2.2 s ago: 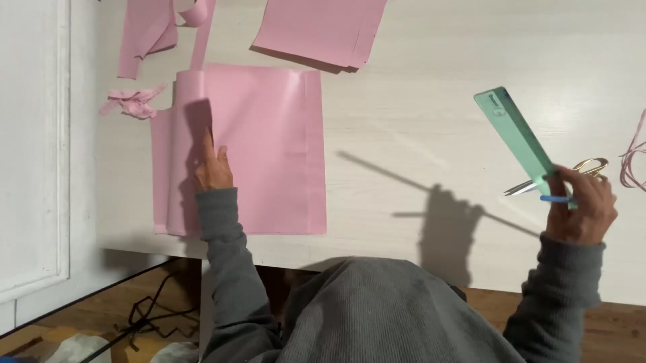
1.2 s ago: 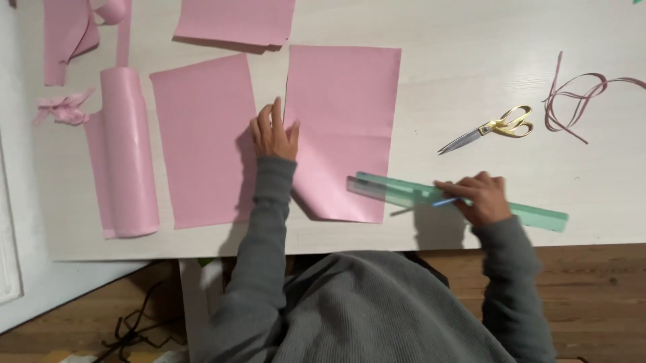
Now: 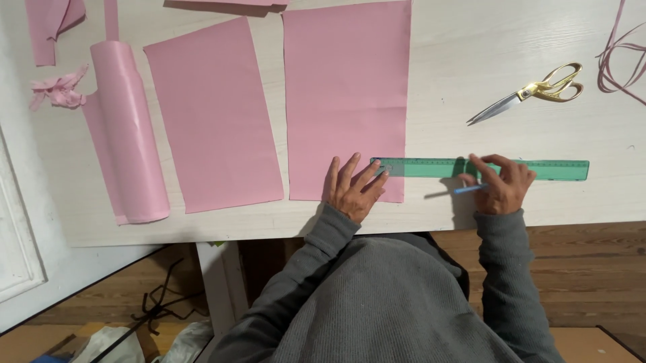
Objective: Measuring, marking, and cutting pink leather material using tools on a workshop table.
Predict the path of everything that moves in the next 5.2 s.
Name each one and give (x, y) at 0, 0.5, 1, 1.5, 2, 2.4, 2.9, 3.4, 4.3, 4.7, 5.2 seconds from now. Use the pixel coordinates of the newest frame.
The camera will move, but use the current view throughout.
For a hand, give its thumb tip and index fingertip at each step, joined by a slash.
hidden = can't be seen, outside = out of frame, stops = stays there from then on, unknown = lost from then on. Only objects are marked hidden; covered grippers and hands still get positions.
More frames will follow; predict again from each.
green plastic ruler: (479, 168) (480, 169) (480, 169) (480, 169) (480, 169) (480, 170) (380, 118) (362, 106) (370, 104) stops
blue pen: (469, 189) (457, 138) (410, 156) (410, 157) (468, 154) (449, 165) (406, 124) (405, 147) (414, 153) (423, 159) (426, 160)
left hand: (381, 190)/(384, 174) (385, 190)/(385, 173) (386, 191)/(384, 177) (385, 191)/(383, 177) (387, 191)/(385, 173) (389, 193)/(379, 165) (383, 154)/(359, 104) (367, 156)/(361, 86) (363, 157)/(369, 84) stops
right hand: (460, 172)/(475, 154) (428, 132)/(432, 127) (384, 159)/(401, 150) (382, 159)/(398, 151) (458, 135)/(446, 131) (463, 175)/(462, 166) (395, 129)/(400, 118) (394, 164)/(399, 122) (398, 173)/(413, 128) (405, 176)/(427, 137) (405, 177)/(429, 137)

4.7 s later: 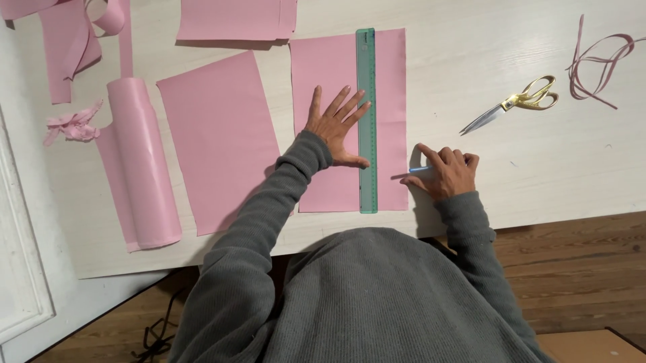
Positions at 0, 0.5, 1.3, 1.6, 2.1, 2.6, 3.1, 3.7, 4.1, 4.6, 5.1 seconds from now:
blue pen: (420, 169) (423, 170) (452, 151) (416, 106) (400, 92) (401, 89) (400, 89) (393, 52) (389, 74) (417, 215) (443, 174)
left hand: (365, 170)/(366, 104) (367, 170)/(367, 104) (367, 170)/(367, 105) (367, 171)/(368, 106) (368, 171)/(369, 105) (367, 172)/(369, 105) (367, 171)/(370, 105) (367, 170)/(369, 105) (368, 168)/(366, 105) (368, 163)/(365, 98) (368, 155)/(363, 119)
right hand: (404, 186)/(421, 149) (404, 187)/(423, 148) (451, 136)/(432, 134) (410, 98)/(415, 97) (394, 85)/(403, 88) (397, 82)/(405, 85) (394, 85)/(405, 88) (388, 47)/(398, 51) (387, 70)/(397, 71) (404, 216)/(408, 212) (469, 162)/(454, 153)

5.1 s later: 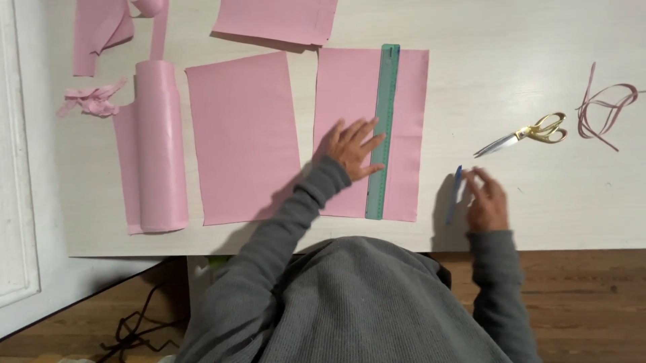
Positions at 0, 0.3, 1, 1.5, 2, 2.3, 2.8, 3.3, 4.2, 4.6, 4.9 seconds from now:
green plastic ruler: (383, 131) (382, 131) (327, 116) (263, 143) stops
gold-handled scissors: (523, 134) (522, 130) (513, 137) (496, 183) (411, 257) (390, 236) (386, 228) (386, 227) (389, 227) (392, 222) (392, 223)
creased pink leather sheet: (369, 133) (369, 133) (369, 133) (369, 133) (374, 112) (372, 116) (372, 117) (374, 116) (376, 121) stops
left hand: (383, 167)/(382, 133) (387, 183)/(370, 153) (327, 177)/(311, 164) (338, 219)/(333, 191) (386, 199)/(386, 196) (381, 203)/(381, 195) (381, 200)/(382, 198) (381, 201)/(383, 198) (383, 208)/(385, 205) (384, 212)/(386, 210) (384, 213)/(385, 209)
right hand: (478, 186)/(465, 175) (549, 137)/(538, 120) (531, 149)/(541, 125) (477, 194)/(466, 200) (422, 264)/(408, 285) (397, 244)/(381, 260) (385, 241)/(375, 249) (383, 240)/(373, 247) (382, 242)/(375, 244) (388, 236)/(380, 247) (385, 237)/(379, 246)

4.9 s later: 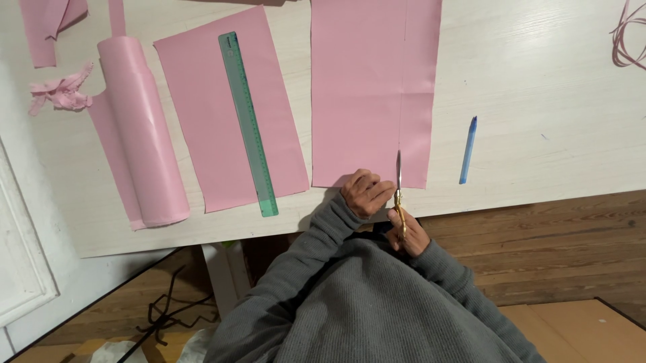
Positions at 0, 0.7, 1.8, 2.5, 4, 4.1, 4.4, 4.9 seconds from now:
gold-handled scissors: (399, 197) (401, 195) (401, 190) (402, 178) (411, 130) (411, 128) (414, 117) (415, 103)
creased pink leather sheet: (373, 91) (376, 99) (377, 101) (379, 100) (382, 97) stops
left hand: (390, 188)/(390, 184) (390, 192)/(391, 188) (379, 221)/(386, 211) (379, 220)/(383, 213) (394, 229)/(380, 217) (393, 228)/(382, 215) (395, 227)/(387, 211) (397, 225)/(392, 208)
right hand: (392, 211)/(387, 219) (393, 208)/(384, 214) (397, 203)/(384, 212) (398, 192)/(385, 199) (407, 143)/(397, 164) (408, 141)/(397, 161) (411, 132)/(404, 152) (412, 118)/(404, 140)

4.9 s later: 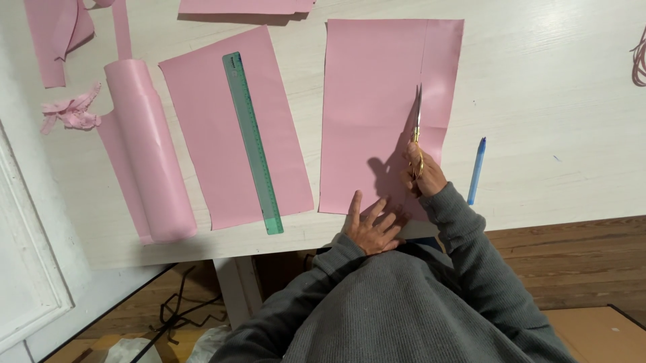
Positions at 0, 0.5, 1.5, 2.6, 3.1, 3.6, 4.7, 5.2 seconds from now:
gold-handled scissors: (416, 132) (417, 116) (419, 86) (509, 41) (541, 87) (538, 63) stops
creased pink leather sheet: (388, 119) (387, 118) (386, 119) (359, 115) (359, 115) (359, 115) (401, 67) (398, 44)
pink leather offcut strip: hidden hidden hidden (432, 125) (424, 115) outside outside outside
left hand: (398, 244)/(394, 227) (402, 245)/(393, 226) (404, 247)/(404, 218) (409, 246)/(411, 217) (419, 144)/(424, 121) outside outside (256, 164)/(230, 131)
right hand: (414, 143)/(406, 163) (414, 128)/(409, 152) (416, 96)/(413, 123) (490, 64)/(484, 73) (531, 112)/(549, 107) (413, 128)/(444, 110) (438, 86)/(467, 39) (441, 80)/(463, 33)

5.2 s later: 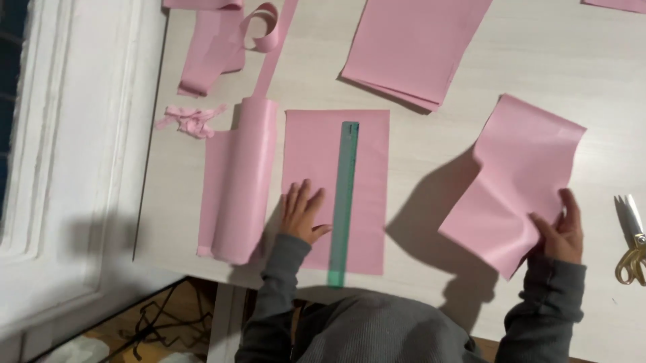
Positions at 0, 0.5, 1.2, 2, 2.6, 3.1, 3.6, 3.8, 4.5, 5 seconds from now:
green plastic ruler: (343, 203) (377, 216) (411, 212) (449, 228) (446, 234) (450, 234) (449, 227) (457, 198) (451, 206) (451, 206)
blue pen: (539, 298) (539, 298) (539, 298) (539, 298) (539, 298) (539, 298) (539, 298) (539, 298) (539, 298) (534, 286)
creased pink leather sheet: (517, 184) (440, 57) (422, 94) (422, 94) (422, 94) (422, 94) (422, 94) (422, 94) hidden hidden
smooth pink leather sheet: (334, 190) (367, 202) (370, 215) (349, 168) (348, 179) (350, 184) (351, 185) (348, 201) (336, 218) (336, 218)
left hand: (332, 223)/(322, 186) (364, 236)/(355, 204) (357, 252)/(350, 215) (339, 210)/(329, 172) (336, 223)/(328, 186) (288, 212)/(266, 193) (354, 258)/(330, 210) (345, 276)/(326, 227) (384, 258)/(381, 204) (385, 261)/(383, 201)
right hand: (532, 218)/(563, 188) (488, 42)/outside (403, 210)/(395, 194) (446, 233)/(440, 223) (441, 241)/(436, 229) (445, 245)/(441, 223) (444, 235)/(444, 215) (450, 208)/(449, 190) (554, 258)/(573, 261) (537, 291)/(540, 294)

